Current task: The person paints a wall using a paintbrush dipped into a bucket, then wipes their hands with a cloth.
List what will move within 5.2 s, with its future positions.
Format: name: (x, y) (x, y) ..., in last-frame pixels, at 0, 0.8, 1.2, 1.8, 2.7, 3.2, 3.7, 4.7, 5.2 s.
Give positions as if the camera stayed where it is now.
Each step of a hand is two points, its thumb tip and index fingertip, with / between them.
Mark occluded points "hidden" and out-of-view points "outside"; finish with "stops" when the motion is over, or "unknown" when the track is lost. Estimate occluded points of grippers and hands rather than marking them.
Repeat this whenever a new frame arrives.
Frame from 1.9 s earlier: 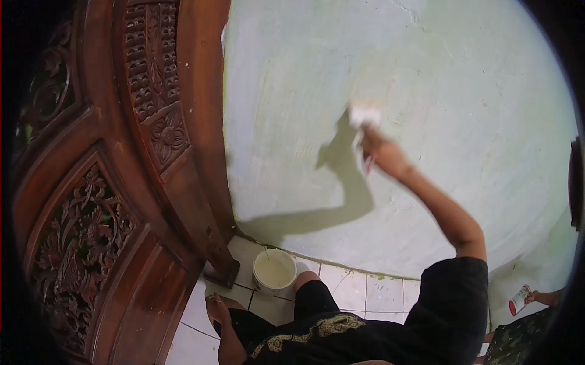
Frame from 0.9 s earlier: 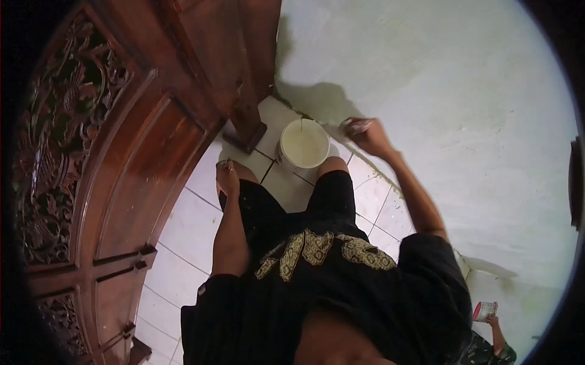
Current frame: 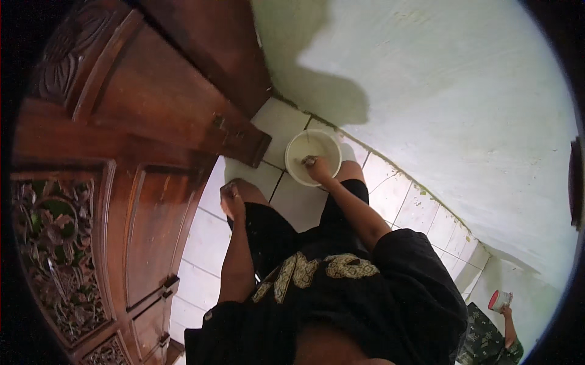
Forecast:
wide paintbrush: (308, 162) (331, 156) (324, 157) (328, 151) (325, 157) (396, 9) hidden outside outside
right hand: (308, 162)/(306, 163) (343, 157)/(340, 153) (346, 161)/(340, 157) (342, 153)/(333, 149) (338, 159)/(331, 155) (428, 24)/(415, 13) outside outside outside

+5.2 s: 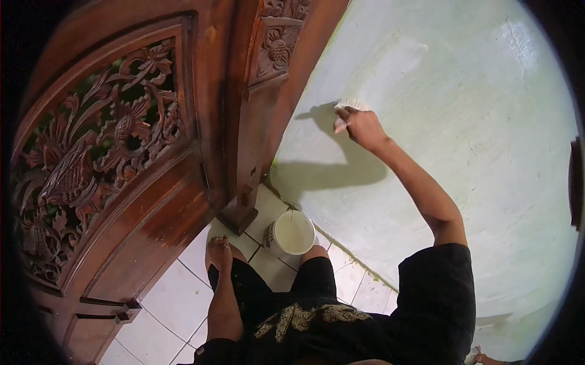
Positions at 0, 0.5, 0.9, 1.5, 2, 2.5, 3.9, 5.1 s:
wide paintbrush: (347, 112) (359, 82) (405, 17) (411, 20) (414, 28) (380, 88) (363, 123) (347, 121)
right hand: (351, 111)/(347, 103) (366, 88)/(361, 79) (408, 24)/(403, 21) (408, 28)/(407, 21) (409, 36)/(407, 28) (385, 92)/(379, 87) (357, 142)/(354, 131) (349, 129)/(346, 125)

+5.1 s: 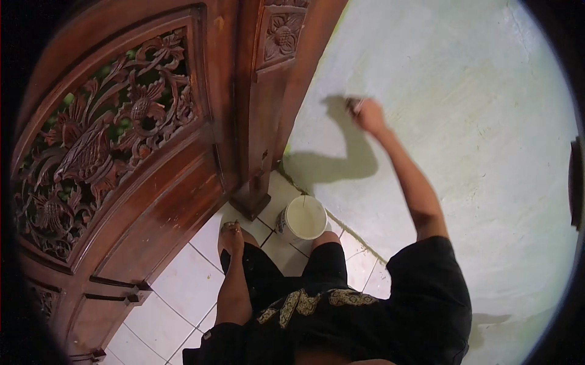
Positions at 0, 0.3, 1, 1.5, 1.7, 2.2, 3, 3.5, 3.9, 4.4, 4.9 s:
wide paintbrush: (354, 106) (362, 74) (369, 54) (344, 98) (377, 52) (327, 144) (346, 135) (358, 85) (356, 80) (344, 103) (405, 25)
right hand: (356, 114)/(354, 110) (354, 87)/(351, 77) (362, 68)/(361, 61) (341, 103)/(339, 99) (372, 57)/(367, 50) (333, 147)/(329, 143) (350, 138)/(348, 135) (349, 97)/(348, 89) (355, 85)/(353, 80) (339, 111)/(336, 104) (398, 28)/(397, 22)

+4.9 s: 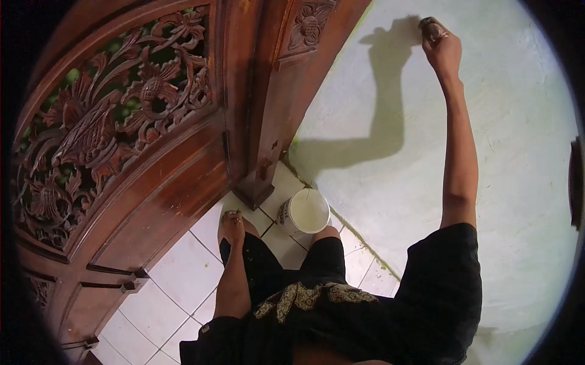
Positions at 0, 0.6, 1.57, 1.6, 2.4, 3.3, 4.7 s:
wide paintbrush: (429, 29) (368, 84) (440, 16) (451, 11) (469, 49) (331, 197) (329, 215)
left hand: (239, 213)/(236, 215) (235, 215)/(233, 217) (232, 218)/(229, 220) (235, 216)/(231, 218) (230, 218)/(228, 221) (260, 228)/(262, 229) (287, 219)/(285, 224)
right hand: (421, 31)/(421, 26) (363, 89)/(362, 84) (445, 13)/(442, 8) (458, 10)/(455, 5) (460, 50)/(462, 47) (342, 191)/(344, 192) (351, 215)/(337, 214)

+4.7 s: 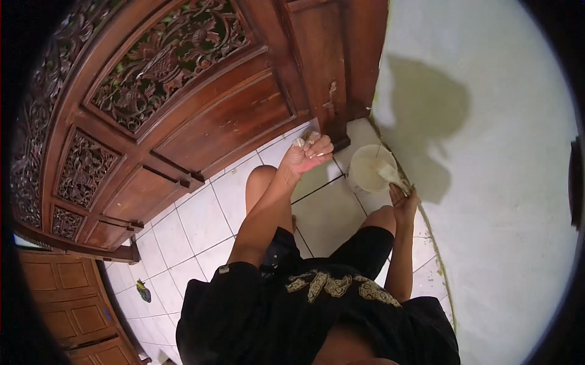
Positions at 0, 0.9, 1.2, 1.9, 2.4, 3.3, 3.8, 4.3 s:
wide paintbrush: (393, 177) (386, 185) (385, 188) (396, 184) (389, 176) (387, 177) (395, 175) (387, 175)
left hand: (303, 139)/(306, 146) (345, 152)/(348, 152) (347, 160)/(346, 157) (335, 159)/(334, 156) (338, 153)/(336, 149) (336, 160)/(333, 159) (332, 136)/(339, 136) (304, 137)/(317, 142)
right hand: (415, 185)/(402, 180) (403, 188)/(395, 189) (404, 196)/(394, 193) (419, 199)/(407, 194) (407, 187)/(401, 186) stops

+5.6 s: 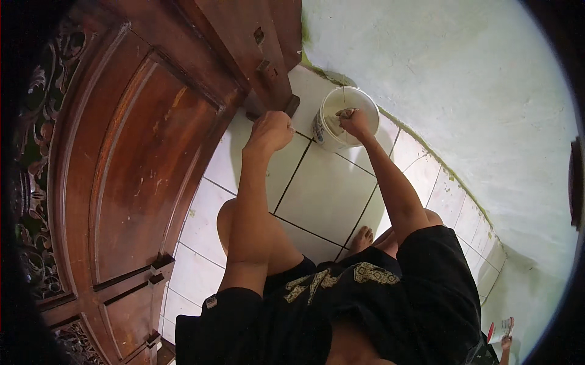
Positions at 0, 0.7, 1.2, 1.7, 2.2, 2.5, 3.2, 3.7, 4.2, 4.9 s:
wide paintbrush: (341, 118) (336, 114) (342, 116) (371, 106) (383, 109) (380, 121) (384, 117) (382, 115) (370, 127) (376, 124)
left hand: (288, 129)/(286, 131) (293, 133)/(286, 132) (295, 130)/(286, 131) (290, 135)/(288, 133) (296, 135)/(290, 130) (298, 130)/(290, 129) (299, 130)/(294, 127) (295, 125)/(292, 128) (287, 136)/(285, 135) (300, 133)/(295, 130)
right hand: (340, 119)/(341, 116) (346, 113)/(343, 110) (343, 113)/(343, 114) (391, 103)/(386, 100) (410, 114)/(402, 107) (402, 119)/(396, 116) (402, 115)/(396, 114) (401, 113)/(395, 113) (385, 124)/(384, 121) (383, 120)/(384, 125)

